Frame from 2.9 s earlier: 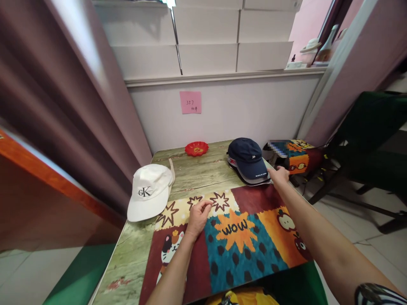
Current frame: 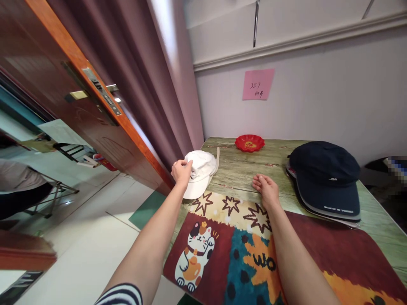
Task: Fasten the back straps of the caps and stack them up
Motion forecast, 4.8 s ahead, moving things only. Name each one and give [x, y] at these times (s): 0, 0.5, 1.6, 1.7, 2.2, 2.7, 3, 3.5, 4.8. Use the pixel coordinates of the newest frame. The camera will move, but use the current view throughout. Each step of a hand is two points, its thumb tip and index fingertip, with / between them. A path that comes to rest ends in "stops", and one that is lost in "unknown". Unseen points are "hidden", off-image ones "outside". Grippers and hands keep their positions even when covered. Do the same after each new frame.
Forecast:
white CK logo cap: [200, 170] hidden [255, 188] [253, 187] [254, 188] [251, 177] [247, 176] stops
right hand: [258, 176]/[257, 177] [259, 172]/[256, 172] [284, 162]/[261, 160] [279, 162]/[259, 160] [283, 169]/[279, 163] [279, 171]/[276, 170] [261, 178]/[260, 173] [262, 181]/[260, 181] [258, 173]/[258, 175]

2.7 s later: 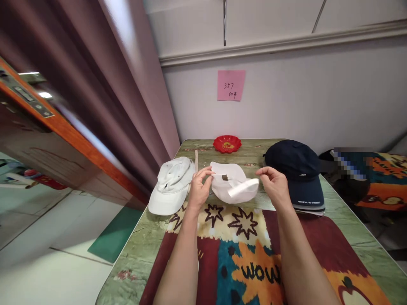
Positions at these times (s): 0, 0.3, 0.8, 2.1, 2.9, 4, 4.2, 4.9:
left hand: [213, 176]/[216, 175] [212, 178]/[216, 177] [222, 180]/[223, 170] [217, 176]/[221, 170] [224, 178]/[224, 171] [228, 181]/[224, 174] [227, 181]/[225, 175] [229, 183]/[231, 178]
right hand: [259, 173]/[256, 172] [244, 185]/[242, 178] [245, 188]/[243, 187] [240, 179]/[240, 181] [239, 176]/[237, 178] [236, 177]/[235, 182] [235, 178]/[235, 184] [235, 180]/[235, 180]

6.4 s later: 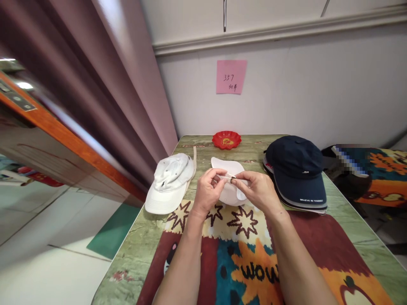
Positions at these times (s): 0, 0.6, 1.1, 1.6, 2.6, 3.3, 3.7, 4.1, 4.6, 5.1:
white CK logo cap: [230, 180] [230, 180] [229, 181] [228, 183] [228, 183] [231, 192] [232, 208] [233, 203] [248, 209] [228, 197]
left hand: [226, 180]/[228, 176] [228, 178]/[228, 181] [228, 181]/[231, 175] [219, 180]/[219, 180] [217, 180]/[219, 178] [204, 178]/[204, 173] [187, 171]/[221, 165] [189, 169]/[213, 159] [198, 188]/[232, 177] [198, 180]/[222, 169]
right hand: [233, 180]/[232, 182] [233, 180]/[233, 182] [236, 182]/[231, 180] [239, 178]/[236, 180] [249, 175]/[241, 174] [252, 184]/[246, 178] [253, 171]/[241, 170] [278, 167]/[247, 162] [274, 169]/[255, 163] [268, 230]/[258, 212]

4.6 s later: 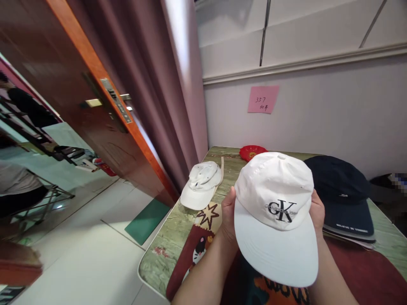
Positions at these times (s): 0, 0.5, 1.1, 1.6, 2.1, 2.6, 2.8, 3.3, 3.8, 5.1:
white CK logo cap: [277, 212] [257, 199] [365, 131] [335, 178] [336, 176] [333, 183] [335, 184] [341, 188] stops
white polo logo cap: [200, 184] [200, 184] [200, 184] [200, 184] [200, 184] [200, 184] [200, 184] [200, 184] [204, 179] [248, 182]
left hand: [234, 185]/[263, 182] [232, 180]/[253, 174] [270, 235]/[272, 241] [271, 233]/[273, 240] [272, 233]/[274, 240] [271, 234]/[274, 242] [270, 236]/[275, 244] [272, 242]/[273, 247] [207, 168]/[204, 167] [238, 157]/[233, 159]
right hand: [305, 180]/[286, 173] [296, 234]/[287, 219] [383, 171]/[385, 160] [362, 205]/[367, 209] [333, 182]/[395, 185] [316, 194]/[376, 187] [317, 195]/[385, 191] [269, 184]/[275, 177] [277, 184]/[275, 184] [280, 176]/[258, 174]

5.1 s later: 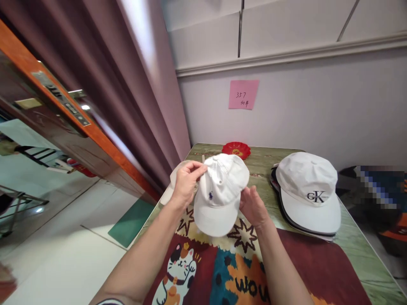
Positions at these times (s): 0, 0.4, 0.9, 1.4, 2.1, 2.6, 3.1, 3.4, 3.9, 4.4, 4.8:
white polo logo cap: [221, 191] [239, 207] [236, 213] [232, 204] [235, 189] [230, 191] [229, 193] [232, 194] [237, 192] stops
left hand: [209, 168]/[204, 170] [208, 184]/[213, 189] [202, 185]/[219, 182] [212, 171]/[221, 176] [222, 183]/[226, 180] [227, 191]/[227, 179] [219, 187]/[219, 185] [222, 187]/[226, 183] [229, 188]/[234, 183] stops
right hand: [251, 185]/[233, 181] [263, 184]/[242, 181] [267, 182]/[242, 178] [256, 181]/[250, 178] [248, 195]/[245, 187] [240, 197]/[240, 195] [241, 191]/[245, 181] [248, 184]/[246, 187] [247, 186]/[245, 188] [244, 186]/[244, 193] [243, 187]/[244, 197]

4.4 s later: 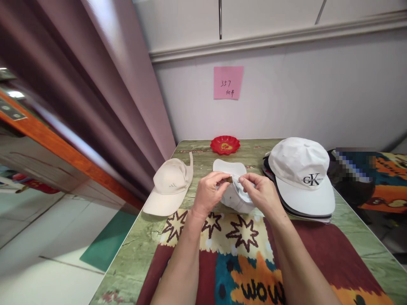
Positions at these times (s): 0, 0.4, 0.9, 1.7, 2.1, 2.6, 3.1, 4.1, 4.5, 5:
left hand: [226, 182]/[232, 177] [227, 183]/[231, 178] [227, 184]/[232, 178] [227, 182]/[231, 177] [227, 182]/[231, 176] [226, 183]/[224, 178] [229, 177]/[221, 177] [228, 178]/[223, 177] stops
right hand: [240, 178]/[240, 186] [239, 179]/[241, 190] [237, 180]/[236, 184] [237, 178]/[237, 183] [237, 178]/[237, 182] [235, 180]/[235, 185] [234, 178]/[234, 183] [235, 178]/[234, 181] [234, 178]/[233, 181] [235, 181]/[234, 185]

